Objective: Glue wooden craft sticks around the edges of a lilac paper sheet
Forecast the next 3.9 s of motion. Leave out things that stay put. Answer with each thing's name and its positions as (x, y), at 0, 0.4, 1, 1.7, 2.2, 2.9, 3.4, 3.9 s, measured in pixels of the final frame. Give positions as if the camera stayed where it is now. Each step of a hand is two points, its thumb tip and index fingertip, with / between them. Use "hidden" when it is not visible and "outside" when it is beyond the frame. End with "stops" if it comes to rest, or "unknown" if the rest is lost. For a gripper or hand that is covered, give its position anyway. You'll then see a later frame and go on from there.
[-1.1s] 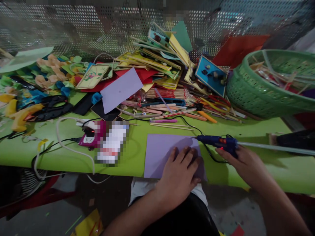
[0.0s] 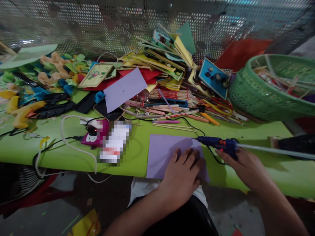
blue hot glue gun: (222, 144) (220, 144) (218, 144) (223, 143) (260, 135) (253, 135) (248, 136) (248, 136)
thin wooden craft stick: (174, 128) (174, 128) (174, 128) (174, 128) (174, 128) (174, 128) (172, 128) (172, 137)
left hand: (201, 178)/(204, 160) (201, 179)/(203, 160) (201, 179)/(203, 160) (201, 179)/(204, 161) (201, 178)/(203, 160) (170, 167)/(173, 151) (163, 163)/(163, 150) (160, 152)/(160, 145)
right hand: (217, 150)/(223, 158) (214, 151)/(221, 159) (211, 149)/(217, 157) (216, 150)/(222, 156) (253, 143)/(251, 148) (218, 133)/(213, 132) (188, 128)/(188, 132) (191, 141)/(187, 140)

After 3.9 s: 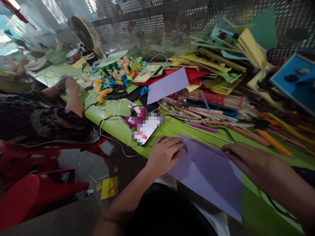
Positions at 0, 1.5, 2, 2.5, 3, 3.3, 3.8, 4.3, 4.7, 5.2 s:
thin wooden craft stick: (203, 142) (199, 143) (202, 143) (202, 144) (209, 146) (209, 145) (206, 146) (204, 146) (205, 145) (201, 143)
left hand: (184, 151)/(186, 145) (184, 151)/(186, 145) (184, 150)/(187, 139) (184, 151)/(189, 138) (183, 151)/(189, 138) (182, 150)/(187, 137) (182, 150)/(187, 137) (183, 150)/(186, 137) (183, 151)/(186, 138) (181, 150)/(186, 144)

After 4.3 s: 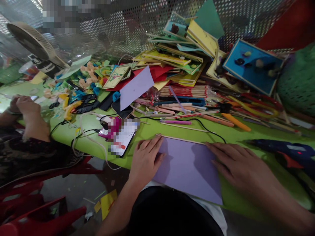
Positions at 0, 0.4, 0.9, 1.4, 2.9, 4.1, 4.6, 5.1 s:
left hand: (163, 152)/(164, 138) (163, 153)/(164, 138) (158, 154)/(163, 145) (160, 155)/(163, 149) (155, 155)/(158, 150) (158, 144)/(160, 136) stops
right hand: (214, 160)/(204, 146) (214, 159)/(206, 145) (193, 155)/(187, 141) (189, 156)/(184, 142) (183, 147)/(175, 132) (216, 157)/(210, 145) (212, 160)/(201, 142) (206, 158)/(199, 143)

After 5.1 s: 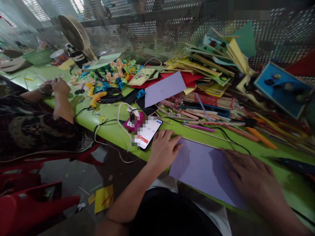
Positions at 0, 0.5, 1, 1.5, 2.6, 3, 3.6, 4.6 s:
left hand: (181, 143)/(182, 135) (180, 143)/(181, 137) (181, 144)/(184, 136) (181, 144)/(185, 134) (178, 142)/(179, 134) (179, 143)/(181, 135) (180, 144)/(183, 136) (171, 176)/(177, 166)
right hand: (228, 166)/(222, 149) (226, 165)/(220, 149) (236, 163)/(229, 150) (243, 163)/(237, 150) (231, 164)/(226, 151) (229, 165)/(224, 151) (230, 164)/(223, 150) (229, 205)/(220, 181)

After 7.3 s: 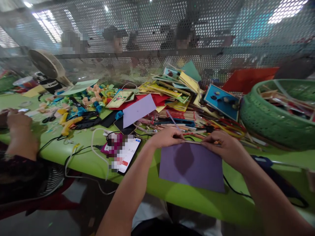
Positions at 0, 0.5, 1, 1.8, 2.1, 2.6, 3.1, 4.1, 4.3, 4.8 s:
lilac paper sheet: (191, 165) (195, 158) (202, 153) (195, 163) (197, 167) (197, 168) (197, 168) (198, 148) (195, 154) (181, 183)
thin wooden craft stick: (190, 142) (195, 134) (198, 131) (191, 139) (191, 141) (191, 142) (187, 143) (174, 140) (172, 148) (160, 178)
left hand: (185, 142)/(185, 143) (184, 137)/(183, 139) (176, 126)/(178, 130) (185, 140)/(186, 141) (189, 143)/(187, 145) (191, 144)/(191, 145) (192, 144)/(192, 144) (182, 126)/(178, 129) (179, 133)/(175, 134) (160, 160)/(158, 156)
right hand: (201, 142)/(202, 144) (216, 130)/(213, 136) (222, 128)/(223, 133) (209, 134)/(213, 140) (207, 135)/(211, 141) (206, 136)/(208, 140) (205, 136)/(207, 140) (210, 135)/(208, 130) (215, 131)/(212, 132) (200, 145)/(198, 141)

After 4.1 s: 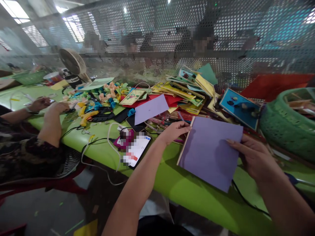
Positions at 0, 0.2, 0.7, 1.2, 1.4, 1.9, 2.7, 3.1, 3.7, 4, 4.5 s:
lilac paper sheet: (211, 151) (208, 157) (190, 183) stops
thin wooden craft stick: (186, 141) (183, 149) (167, 176) stops
thin wooden craft stick: hidden hidden (187, 146) (187, 146) (187, 146) (187, 146) (187, 146) (198, 143) (234, 142) (208, 142) (188, 148)
left hand: (195, 128)/(190, 131) (192, 134)/(186, 136) (169, 159)/(166, 155) (169, 162)/(172, 152) (172, 162)/(172, 154) (170, 163)/(171, 150) (170, 163)/(171, 151) (169, 162)/(171, 152) (194, 158)/(196, 157) (176, 145)/(178, 146) (170, 142)/(173, 141)
right hand: (225, 140)/(222, 135) (231, 137)/(227, 137) (212, 149)/(210, 145) (194, 169)/(185, 161) (194, 170)/(185, 162) (204, 152)/(201, 151) (209, 150)/(209, 154) (212, 147)/(210, 145) (206, 153)/(205, 149) (227, 140)/(229, 131) (204, 153)/(202, 154)

